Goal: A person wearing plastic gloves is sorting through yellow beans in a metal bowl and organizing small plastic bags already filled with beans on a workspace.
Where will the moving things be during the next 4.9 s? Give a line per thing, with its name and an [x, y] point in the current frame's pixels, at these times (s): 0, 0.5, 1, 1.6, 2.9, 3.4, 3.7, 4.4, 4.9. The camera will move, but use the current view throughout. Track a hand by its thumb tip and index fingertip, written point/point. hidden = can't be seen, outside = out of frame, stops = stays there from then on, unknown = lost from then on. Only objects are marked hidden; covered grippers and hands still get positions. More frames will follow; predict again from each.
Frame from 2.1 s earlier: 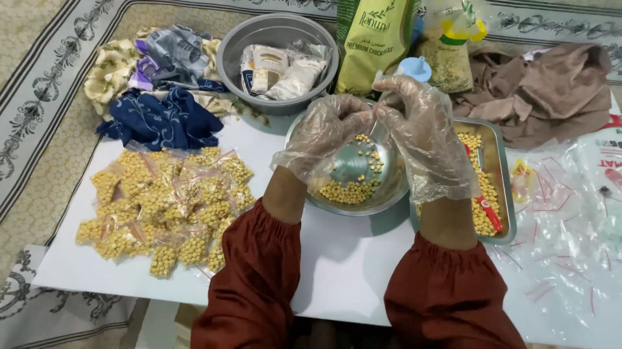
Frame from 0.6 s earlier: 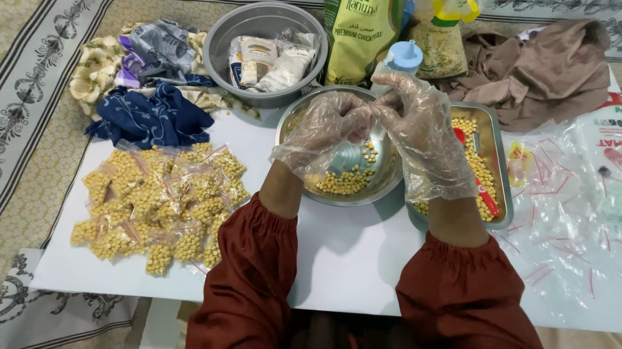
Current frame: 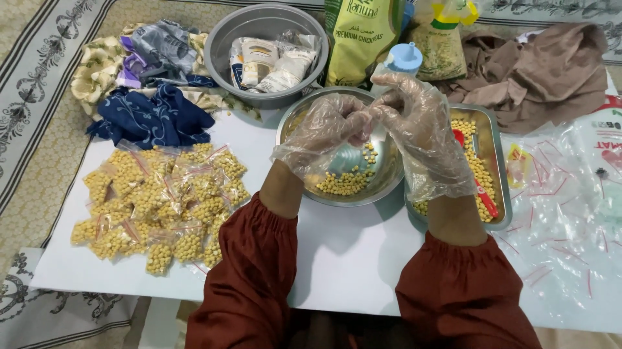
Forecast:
small clear zip bag: [370, 120] [365, 107] [365, 106] [367, 108] [373, 111] stops
left hand: [369, 125]/[373, 126] [362, 107]/[364, 108] [365, 105]/[370, 106] [360, 104]/[367, 106] [365, 112]/[368, 116] [384, 130]/[373, 72] [389, 125]/[372, 95] [381, 132]/[370, 105] [387, 138]/[376, 97]
right hand: [374, 108]/[373, 81] [387, 94]/[389, 85] [352, 112]/[355, 99] [356, 111]/[359, 108] [375, 104]/[369, 104] [387, 103]/[381, 103] [394, 103]/[380, 106] [387, 103]/[382, 113] [388, 104]/[384, 112]

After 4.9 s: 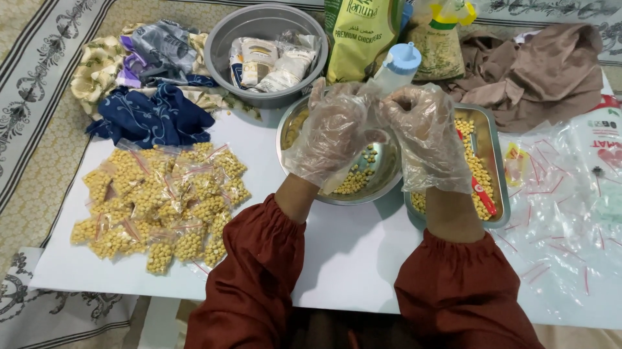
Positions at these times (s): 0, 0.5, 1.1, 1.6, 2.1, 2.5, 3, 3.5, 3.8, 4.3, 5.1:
small clear zip bag: [374, 110] [371, 109] [362, 112] [359, 114] [356, 116] [339, 108] [337, 115] [336, 120] [348, 134] hidden hidden
left hand: [386, 139]/[374, 98] [372, 108]/[375, 100] [354, 105]/[360, 100] [384, 140]/[378, 93] [373, 126]/[367, 106] [342, 114]/[339, 104] [304, 106]/[297, 102] [343, 127]/[333, 117] [352, 142]/[352, 132] [322, 122]/[319, 126] [337, 133]/[337, 126]
right hand: [386, 105]/[383, 113] [366, 106]/[373, 108] [366, 128]/[360, 124] [365, 122]/[356, 114] [377, 123]/[371, 127] [380, 104]/[364, 102] [323, 135]/[321, 131] [362, 154]/[360, 149] [371, 125]/[356, 123] [350, 166]/[351, 143] [366, 152]/[371, 139]

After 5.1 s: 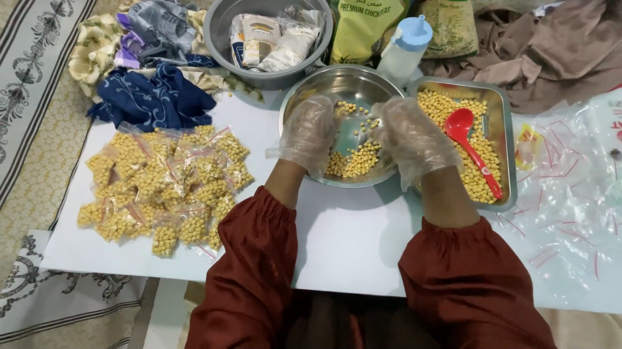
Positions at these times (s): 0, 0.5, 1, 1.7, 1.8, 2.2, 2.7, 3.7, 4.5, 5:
small clear zip bag: hidden [344, 121] [347, 124] [351, 130] [354, 128] [353, 126] [351, 123] [361, 126] [364, 109] [362, 110]
left hand: [343, 116]/[344, 108] [352, 125]/[352, 115] [337, 117]/[337, 100] [365, 151]/[361, 132] [362, 143]/[360, 130] [309, 156]/[316, 97] [365, 141]/[363, 122] [370, 143]/[370, 124] [365, 132]/[365, 115] [369, 126]/[370, 112]
right hand: [374, 136]/[380, 122] [367, 136]/[363, 134] [385, 124]/[382, 116] [375, 121]/[368, 118] [366, 119]/[372, 102] [336, 155]/[333, 132] [379, 128]/[377, 127] [377, 116]/[369, 113] [378, 112]/[373, 108] [390, 95]/[381, 103]

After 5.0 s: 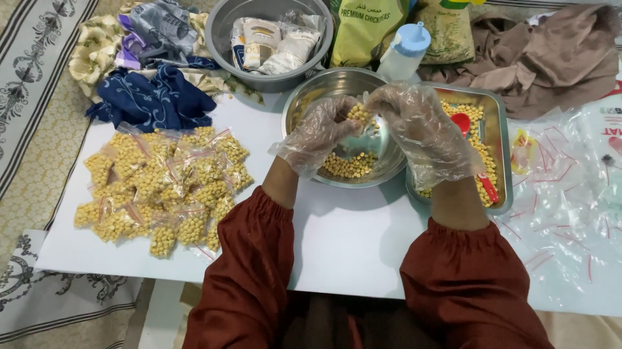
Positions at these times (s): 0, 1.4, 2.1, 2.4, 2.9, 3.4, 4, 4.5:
left hand: [368, 129]/[369, 115] [358, 108]/[360, 111] [364, 108]/[362, 113] [371, 109]/[369, 111] [381, 129]/[377, 110] [360, 107]/[359, 109] [370, 122]/[366, 112] [363, 110]/[362, 112]
right hand: [388, 99]/[379, 107] [365, 116]/[361, 106] [370, 112]/[364, 108] [376, 101]/[369, 97] [373, 102]/[372, 95] [366, 111]/[363, 104] [371, 103]/[368, 96] [371, 108]/[361, 101]

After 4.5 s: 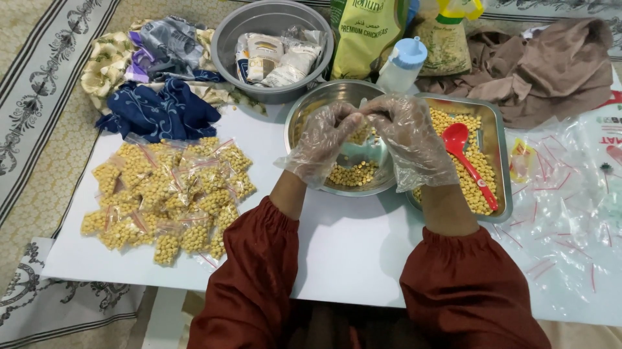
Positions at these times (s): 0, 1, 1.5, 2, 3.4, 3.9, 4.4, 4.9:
small clear zip bag: [361, 129] [372, 131] [237, 125] [181, 160] hidden hidden hidden hidden
small clear zip bag: hidden hidden hidden hidden [559, 179] [570, 164] [489, 105] [363, 84]
left hand: [364, 118]/[362, 120] [365, 122]/[366, 127] [232, 124]/[231, 123] [164, 162]/[169, 153] [535, 178]/[537, 166] [555, 165]/[578, 155] [475, 102]/[473, 100] [361, 88]/[356, 61]
right hand: [370, 115]/[361, 109] [382, 124]/[378, 118] [249, 120]/[240, 118] [206, 141]/[191, 141] [567, 185]/[564, 183] [575, 171]/[575, 170] [522, 122]/[521, 107] [388, 94]/[377, 84]

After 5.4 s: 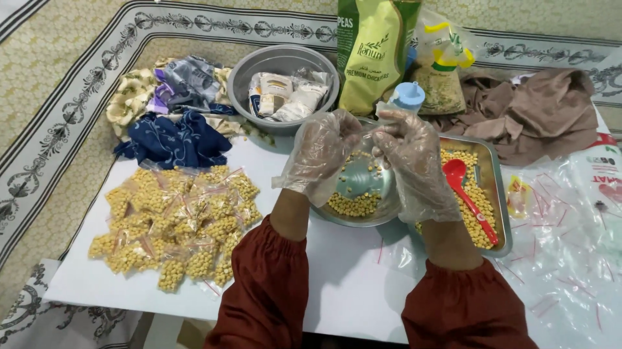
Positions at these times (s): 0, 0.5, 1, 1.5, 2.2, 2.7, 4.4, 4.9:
left hand: [357, 138]/[360, 128] [366, 141]/[370, 140] [369, 146]/[371, 146] [368, 141]/[370, 142] [365, 134]/[368, 136] [369, 139]/[372, 141] [373, 152]/[365, 135] [365, 141]/[357, 137]
right hand: [379, 136]/[380, 114] [375, 140]/[372, 117] [374, 144]/[369, 118] [379, 135]/[381, 110] [376, 141]/[370, 132] [382, 141]/[373, 131] [374, 147]/[372, 148] [366, 140]/[360, 137]

